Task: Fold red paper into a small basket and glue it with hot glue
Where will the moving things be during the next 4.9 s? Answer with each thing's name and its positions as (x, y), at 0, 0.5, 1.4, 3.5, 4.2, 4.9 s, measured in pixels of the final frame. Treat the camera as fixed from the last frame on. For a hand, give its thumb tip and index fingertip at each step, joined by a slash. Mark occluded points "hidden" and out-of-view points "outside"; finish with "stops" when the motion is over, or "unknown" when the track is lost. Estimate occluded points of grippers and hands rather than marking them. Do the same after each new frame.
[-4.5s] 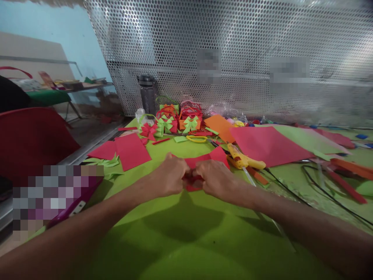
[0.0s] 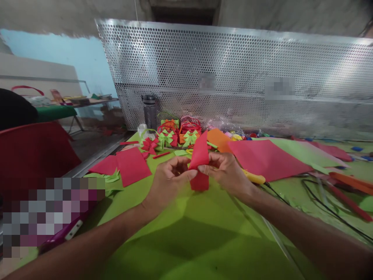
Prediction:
red paper basket: (200, 162) (192, 174) (191, 179) (193, 189) (191, 187) (189, 191)
left hand: (197, 170)/(191, 164) (185, 178)/(190, 160) (180, 188)/(187, 192) (181, 217)/(175, 214) (178, 218)/(172, 217) (174, 222)/(166, 223)
right hand: (200, 167)/(198, 168) (209, 183)/(209, 191) (208, 199)/(215, 204) (198, 206)/(203, 212) (195, 207)/(200, 213) (192, 214)/(193, 221)

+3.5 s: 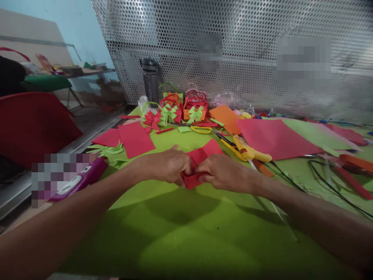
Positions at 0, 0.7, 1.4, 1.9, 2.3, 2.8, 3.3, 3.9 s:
red paper basket: (196, 163) (195, 161) (192, 164) (194, 160) (193, 163) (199, 142) (199, 143) (210, 136)
left hand: (185, 187)/(179, 185) (182, 188)/(176, 186) (177, 191)/(170, 191) (182, 189)/(170, 192) unknown
right hand: (202, 178)/(206, 184) (199, 179)/(203, 185) (195, 185)/(196, 191) (197, 182)/(197, 190) (196, 181)/(200, 184) (200, 151)/(207, 157) (192, 161)/(191, 168) (199, 162)/(190, 164)

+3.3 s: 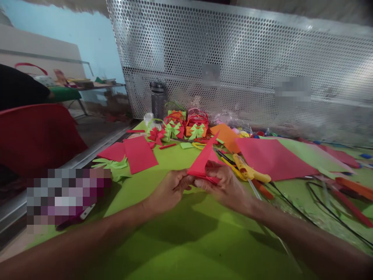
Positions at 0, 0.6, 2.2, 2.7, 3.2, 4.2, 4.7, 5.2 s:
red paper basket: (203, 163) (213, 157) (198, 195) (198, 189) (193, 194) (205, 182) stops
left hand: (198, 178)/(202, 186) (196, 172)/(201, 170) (185, 177)/(178, 181) (183, 166)/(175, 170) (187, 165)/(182, 163) (197, 191)/(206, 175) (205, 221)/(210, 215) (196, 190)/(203, 180)
right hand: (196, 181)/(195, 188) (202, 181)/(193, 183) (198, 186)/(201, 179) (233, 168)/(224, 164) (220, 204)/(217, 203) (216, 198)/(209, 184) (216, 196)/(214, 202) (215, 197)/(223, 205)

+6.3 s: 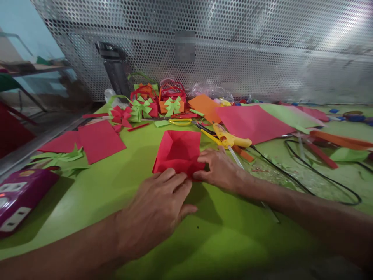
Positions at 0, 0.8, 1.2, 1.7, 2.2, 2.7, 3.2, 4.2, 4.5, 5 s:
left hand: (197, 205)/(191, 187) (200, 207)/(191, 184) (196, 205)/(191, 186) (196, 209)/(195, 184) (194, 211)/(191, 187) (196, 212)/(193, 185) (204, 216)/(193, 183) (206, 217)/(193, 184) (202, 214)/(192, 186) (201, 215)/(191, 187)
right hand: (193, 174)/(201, 174) (202, 173)/(205, 182) (206, 183)/(203, 187) (201, 175)/(204, 182) (200, 170)/(201, 178) (200, 172)/(199, 177) (202, 174)/(199, 178) (199, 168)/(198, 173) (196, 173)/(200, 174) (195, 175)/(198, 173)

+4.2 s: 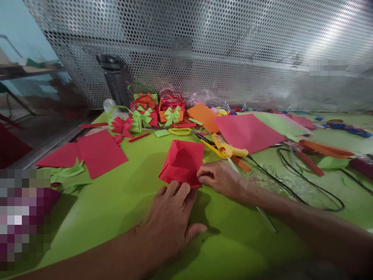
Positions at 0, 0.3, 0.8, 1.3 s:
left hand: (210, 229)/(195, 195) (206, 226)/(195, 197) (205, 227)/(194, 197) (202, 226)/(191, 204)
right hand: (201, 179)/(200, 184) (198, 184)/(202, 185) (197, 186)/(200, 183) (204, 184)/(202, 185)

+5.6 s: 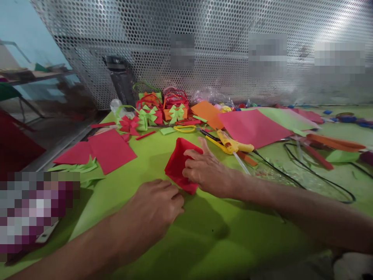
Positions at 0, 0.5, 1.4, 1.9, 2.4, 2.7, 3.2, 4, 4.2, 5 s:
left hand: (180, 204)/(180, 205) (181, 203)/(189, 193) (188, 206)/(191, 197) (191, 191)/(193, 192) (188, 184)/(189, 190) (186, 183)/(188, 190) (181, 181)/(185, 188) (183, 183)/(184, 188) (184, 182)/(184, 188) (182, 186)/(188, 186)
right hand: (194, 173)/(191, 178) (191, 175)/(191, 179) (200, 178)/(200, 180) (200, 190)/(196, 187) unknown

